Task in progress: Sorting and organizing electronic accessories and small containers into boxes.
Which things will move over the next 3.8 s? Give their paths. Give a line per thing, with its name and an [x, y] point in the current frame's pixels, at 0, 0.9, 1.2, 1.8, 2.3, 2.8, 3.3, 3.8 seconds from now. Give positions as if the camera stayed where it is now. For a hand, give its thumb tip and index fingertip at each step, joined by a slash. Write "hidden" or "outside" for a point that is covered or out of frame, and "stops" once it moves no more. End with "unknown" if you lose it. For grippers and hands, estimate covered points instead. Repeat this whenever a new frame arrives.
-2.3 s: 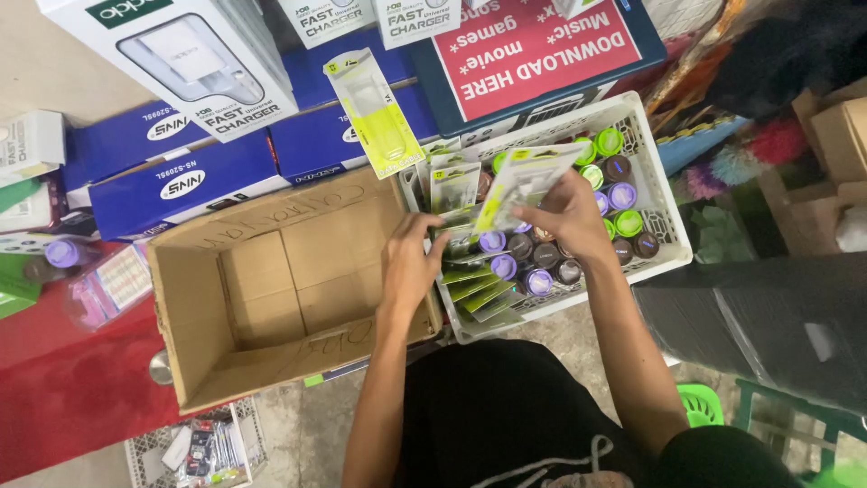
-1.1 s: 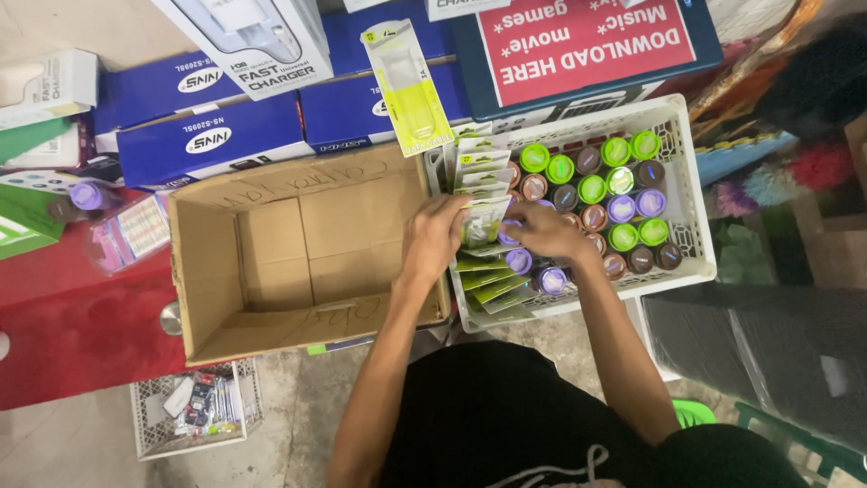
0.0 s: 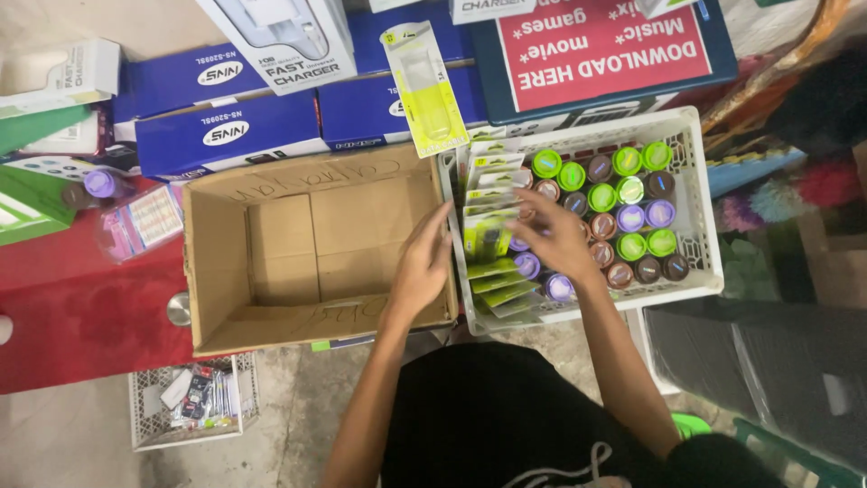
yellow-green 3A cable package: [488, 233] [488, 233] [488, 233] [488, 233] [488, 233] [488, 233] [488, 233] [530, 217]
left hand: [450, 235]/[449, 199] [337, 293]/[346, 282] [323, 292]/[334, 279] [359, 297]/[359, 276] [455, 307]/[459, 292] [429, 248]/[431, 225] [431, 276]/[432, 257] [396, 291]/[399, 273]
right hand: [510, 225]/[516, 193] [590, 283]/[588, 283] [572, 330]/[568, 330] [541, 223]/[553, 209] [456, 297]/[454, 289] [646, 293]/[637, 279] [543, 244]/[548, 231] [577, 202]/[580, 200]

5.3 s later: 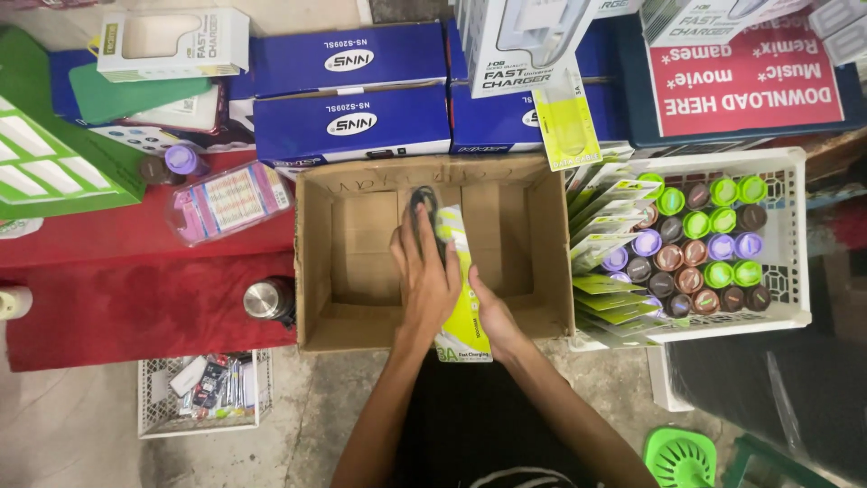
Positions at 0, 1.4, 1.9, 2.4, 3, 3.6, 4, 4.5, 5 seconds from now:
yellow-green 3A cable package: [458, 287] [457, 273] [484, 276] [513, 242] [473, 170] [526, 58] [536, 83] stops
empty yellow-green blister package: [562, 108] [562, 108] [562, 108] [562, 108] [562, 108] [573, 53] [572, 78] stops
yellow-green 5A cable package: hidden hidden hidden hidden hidden hidden [598, 225] [604, 236] [498, 249]
coiled black cable: [424, 210] [508, 208] stops
left hand: [454, 243]/[421, 205] [419, 216]/[391, 184] [468, 232]/[423, 193] [520, 291]/[492, 247] [486, 215]/[472, 175] [528, 106]/[513, 62] [541, 168]/[533, 158] [581, 240]/[581, 234] [467, 223]/[441, 197]
right hand: [477, 267]/[440, 271] [468, 294]/[457, 263] [493, 277]/[474, 250] [546, 231]/[496, 220] [543, 185]/[553, 164] [557, 103]/[576, 73] [621, 184]/[624, 175] [675, 237]/[662, 217] [530, 248]/[480, 250]

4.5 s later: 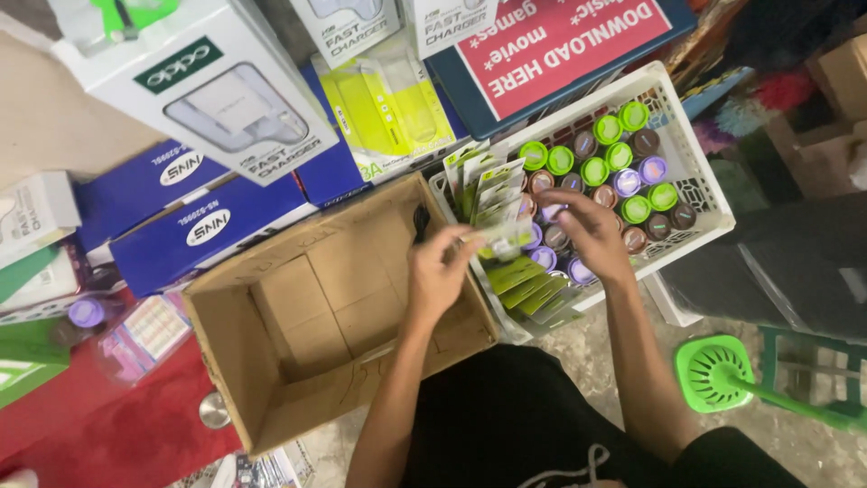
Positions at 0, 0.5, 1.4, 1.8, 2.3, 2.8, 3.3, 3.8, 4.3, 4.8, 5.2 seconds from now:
yellow-green 5A cable package: [499, 236] [403, 287] [464, 353] [456, 323] [438, 326] [432, 326] [438, 285] [378, 201] [342, 113] [342, 150] [342, 150]
yellow-green 5A cable package: hidden hidden hidden hidden hidden hidden hidden hidden [502, 221] [499, 219] [432, 242]
coiled white cable: hidden [410, 307] [413, 259] [400, 268] stops
coiled white cable: hidden hidden hidden hidden hidden hidden hidden hidden hidden [498, 225] [431, 262]
left hand: [480, 246]/[480, 240] [350, 283]/[317, 267] [398, 236]/[383, 226] [402, 235]/[362, 211] [391, 242]/[349, 215] [392, 249]/[347, 219] [448, 314]/[402, 269] [395, 245]/[357, 212] [353, 130]/[309, 122] [481, 242]/[470, 223] [449, 273]/[409, 243]
right hand: [558, 216]/[544, 197] [432, 275]/[391, 292] [480, 331]/[450, 347] [471, 307]/[443, 324] [456, 313]/[418, 330] [455, 317]/[422, 334] [474, 276]/[443, 280] [522, 257]/[494, 243] [579, 247]/[575, 235] [517, 205]/[524, 201] [455, 201]/[455, 188]

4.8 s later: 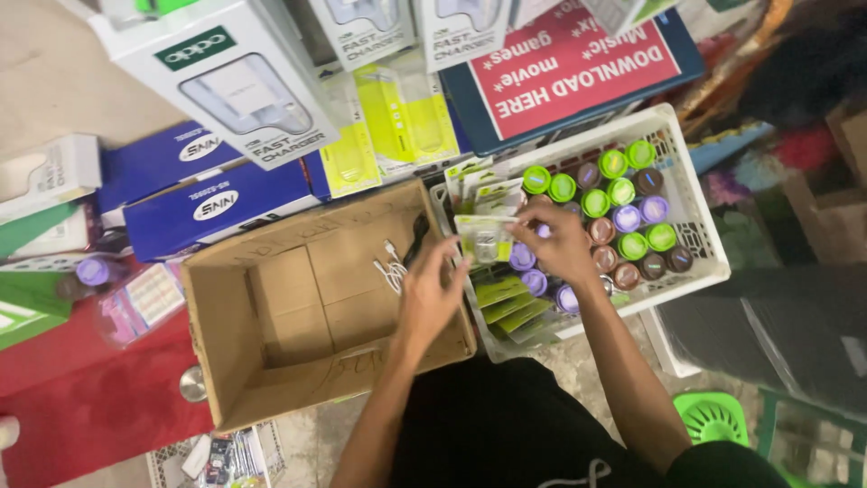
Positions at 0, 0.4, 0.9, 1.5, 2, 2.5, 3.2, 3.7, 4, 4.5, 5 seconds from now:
yellow-green 5A cable package: [486, 240] [414, 255] [389, 347] [447, 355] [427, 342] [402, 333] [417, 296] [337, 155] [343, 120] [338, 158] [338, 158]
green fast data cable package: hidden hidden hidden hidden hidden hidden hidden hidden [475, 235] [479, 244] [474, 216]
coiled white cable: [485, 245] [414, 272] [329, 278] [389, 246] hidden hidden [391, 264] stops
coiled white cable: hidden hidden hidden hidden hidden hidden hidden hidden hidden [480, 256] [464, 234]
left hand: [465, 260]/[457, 241] [424, 286]/[389, 253] [330, 277]/[303, 260] [393, 250]/[373, 226] [373, 251]/[340, 224] [362, 266]/[328, 237] [410, 327]/[379, 285] [343, 174]/[321, 144] [362, 126]/[332, 99] [400, 243]/[393, 229] [453, 289]/[423, 249]
right hand: [505, 228]/[512, 225] [440, 218]/[442, 206] [380, 340]/[374, 344] [456, 340]/[431, 356] [437, 331]/[408, 353] [411, 324]/[387, 335] [437, 282]/[410, 282] [474, 280]/[456, 267] [536, 280]/[524, 269] [484, 236]/[504, 217] [508, 218]/[518, 222]

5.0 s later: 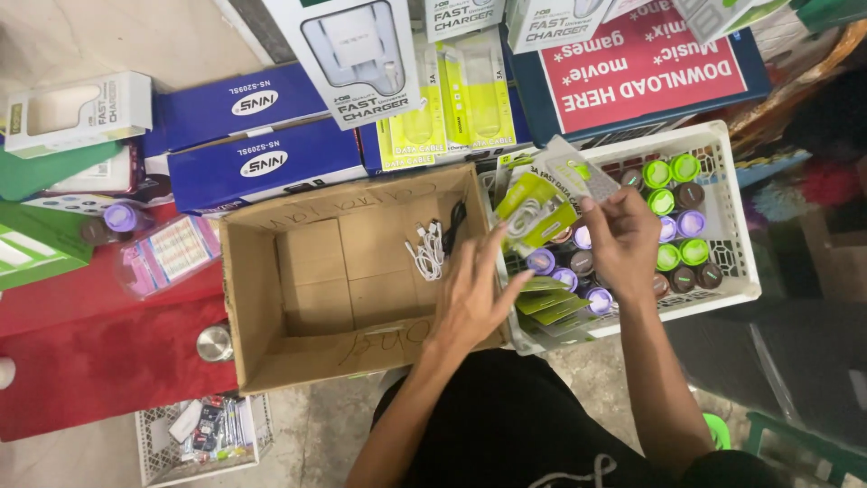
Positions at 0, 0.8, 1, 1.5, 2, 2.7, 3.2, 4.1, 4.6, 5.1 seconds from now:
green fast data cable package: [551, 198] [427, 351] [460, 366] [456, 326] [428, 297] [445, 156] [465, 81] [469, 96] stops
green fast data cable package: hidden hidden hidden hidden hidden hidden [535, 278] [528, 249] [413, 275] [461, 338]
coiled white cable: [531, 217] [391, 242] [429, 250] hidden hidden [441, 231] stops
coiled black cable: hidden hidden hidden hidden hidden hidden hidden [528, 262] [402, 259] [410, 224]
left hand: [523, 269]/[499, 225] [383, 238]/[369, 222] [413, 225]/[390, 205] [420, 224]/[392, 199] [411, 258]/[383, 229] [458, 165]/[439, 127] [488, 84]/[455, 54] [457, 288]/[450, 264] [412, 264]/[386, 233] [408, 215]/[399, 211]
right hand: [584, 204]/[593, 209] [426, 330]/[408, 332] [472, 338]/[444, 343] [468, 303]/[435, 307] [446, 276]/[416, 287] [535, 267]/[515, 256] [560, 298]/[565, 269] [560, 236]/[557, 228] [407, 268]/[408, 238] [454, 322]/[455, 307]

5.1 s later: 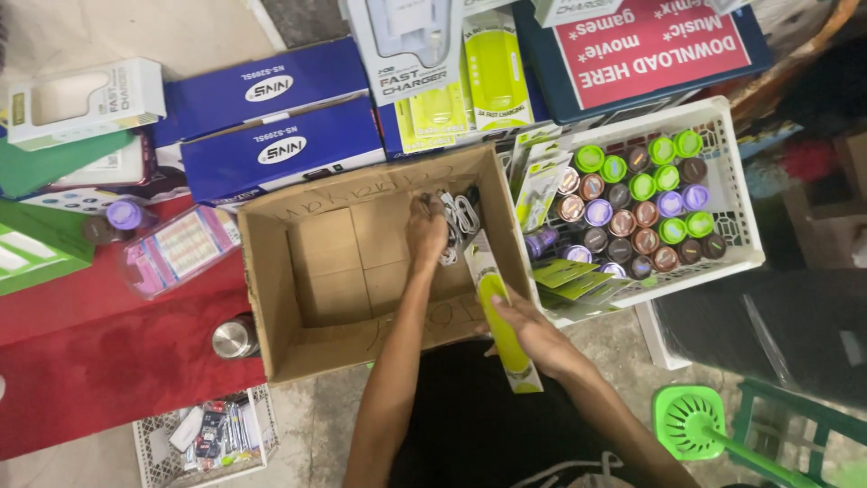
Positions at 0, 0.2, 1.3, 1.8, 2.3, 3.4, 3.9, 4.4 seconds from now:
green fast data cable package: [503, 314] [528, 314] [487, 246] [470, 135] [473, 53] [474, 70] stops
green fast data cable package: hidden hidden hidden hidden [560, 261] [422, 238] [485, 329] [477, 294]
coiled black cable: [436, 206] [452, 219] [456, 221] [456, 221] [456, 221] [456, 221] [456, 221] hidden
coiled black cable: hidden hidden hidden hidden hidden [404, 229] [413, 206] hidden
left hand: [435, 196]/[422, 193] [443, 201]/[418, 199] [488, 247]/[455, 212] [481, 150]/[456, 111] [493, 53]/[453, 24] [414, 234]/[382, 207] [414, 191]/[380, 173] [429, 193]/[387, 168]
right hand: [497, 299]/[490, 286] [527, 295]/[512, 288] [515, 222]/[481, 225] [556, 234]/[548, 216] [586, 277]/[583, 255] [431, 238]/[412, 233] [488, 315]/[466, 316] [485, 282]/[455, 275]

